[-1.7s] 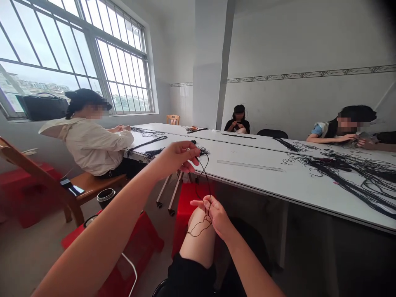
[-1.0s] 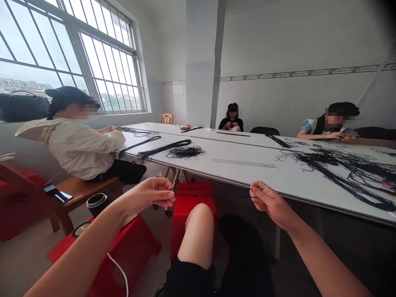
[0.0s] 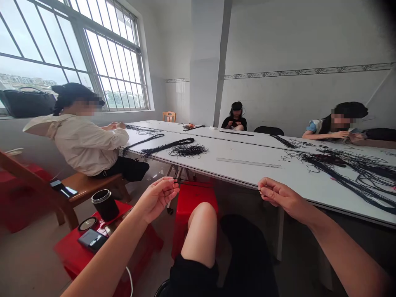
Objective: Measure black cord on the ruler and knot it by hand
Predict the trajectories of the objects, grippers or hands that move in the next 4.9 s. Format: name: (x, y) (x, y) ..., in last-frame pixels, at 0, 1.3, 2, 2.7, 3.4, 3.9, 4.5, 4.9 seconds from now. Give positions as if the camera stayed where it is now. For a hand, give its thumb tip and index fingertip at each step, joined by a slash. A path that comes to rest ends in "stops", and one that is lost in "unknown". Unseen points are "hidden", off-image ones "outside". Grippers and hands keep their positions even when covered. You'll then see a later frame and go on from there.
thin black cord: (218, 186) (220, 179) (239, 162) (233, 155) (228, 157) stops
left hand: (173, 181)/(173, 180) (182, 176)/(179, 175) (213, 158)/(209, 159) (216, 153)/(213, 153) (210, 155)/(209, 155) stops
right hand: (261, 189)/(263, 195) (264, 182)/(265, 187) (260, 164)/(261, 167) (248, 156)/(248, 158) (242, 158)/(242, 160) stops

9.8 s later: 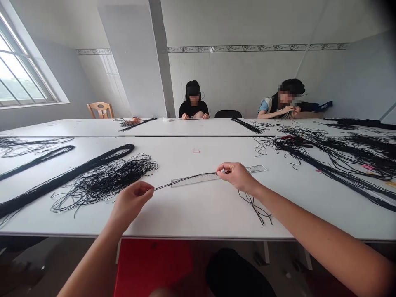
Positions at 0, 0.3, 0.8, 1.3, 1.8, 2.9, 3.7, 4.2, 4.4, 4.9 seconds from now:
thin black cord: (191, 177) (188, 256) hidden hidden hidden hidden hidden hidden hidden hidden
left hand: (155, 189)/(153, 192) (111, 289)/(110, 284) unknown
right hand: (218, 174)/(218, 177) (240, 237)/(241, 240) unknown

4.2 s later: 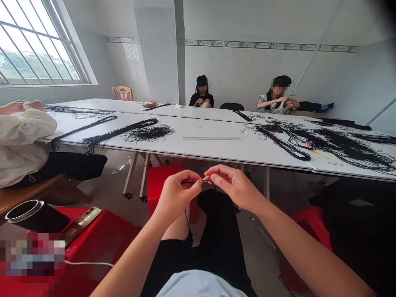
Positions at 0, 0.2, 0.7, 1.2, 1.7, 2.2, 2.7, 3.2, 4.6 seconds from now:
thin black cord: (191, 194) (190, 190) (181, 195) (177, 194) (177, 197) (179, 201) (178, 209) (184, 209) (179, 206)
left hand: (202, 182)/(202, 184) (193, 179)/(191, 183) (187, 184)/(184, 189) (180, 180)/(179, 183) (180, 183)/(179, 186) (180, 186)/(180, 189) (188, 187)/(185, 191) (192, 192)/(192, 195) (184, 195)/(180, 197)
right hand: (212, 179)/(206, 180) (212, 188)/(208, 189) (203, 198)/(203, 204) (199, 199)/(199, 197) (203, 209)/(192, 213) (222, 176)/(206, 201) (205, 188)/(203, 188) (198, 191)/(198, 196) (216, 190)/(214, 192)

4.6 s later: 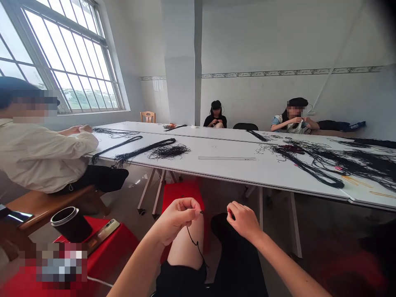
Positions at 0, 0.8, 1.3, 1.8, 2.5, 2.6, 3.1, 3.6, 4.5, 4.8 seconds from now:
thin black cord: (196, 226) (198, 228) (199, 226) (197, 225) (199, 243) (199, 236) (205, 239) (204, 239) (201, 230) (200, 231)
left hand: (202, 214)/(198, 215) (206, 215)/(202, 217) (208, 213)/(206, 216) (202, 206)/(202, 207) (208, 219)/(206, 223) (205, 215)/(204, 218) (207, 229)/(210, 233) (205, 222)/(208, 224) (203, 210)/(202, 213) (203, 210)/(202, 214)
right hand: (233, 213)/(230, 215) (213, 215)/(210, 216) (213, 203)/(210, 205) (207, 217)/(206, 222) (217, 206)/(214, 203) (211, 217)/(210, 215) (212, 208)/(209, 212) (213, 207)/(210, 207) (205, 213)/(201, 217) (204, 214)/(201, 215)

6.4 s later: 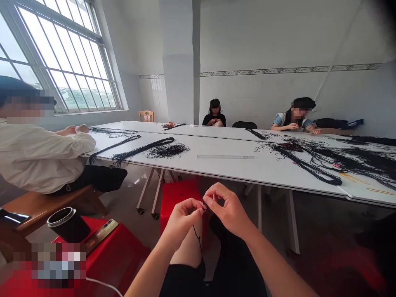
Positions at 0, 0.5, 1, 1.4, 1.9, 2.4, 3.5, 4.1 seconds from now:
thin black cord: (199, 224) (196, 225) (193, 226) (194, 229) (195, 229) (198, 239) (199, 215) (197, 245)
left hand: (204, 209)/(202, 211) (199, 214)/(201, 215) (196, 206)/(194, 207) (199, 208)/(196, 212) (201, 209)/(200, 212) (206, 211)/(207, 212) (205, 213)/(205, 215) (208, 209)/(208, 213)
right hand: (207, 198)/(206, 203) (207, 181)/(205, 184) (200, 205)/(199, 208) (196, 216)/(198, 221) (206, 206)/(202, 206) (208, 202)/(203, 201) (205, 204)/(206, 207) (208, 202)/(204, 203)

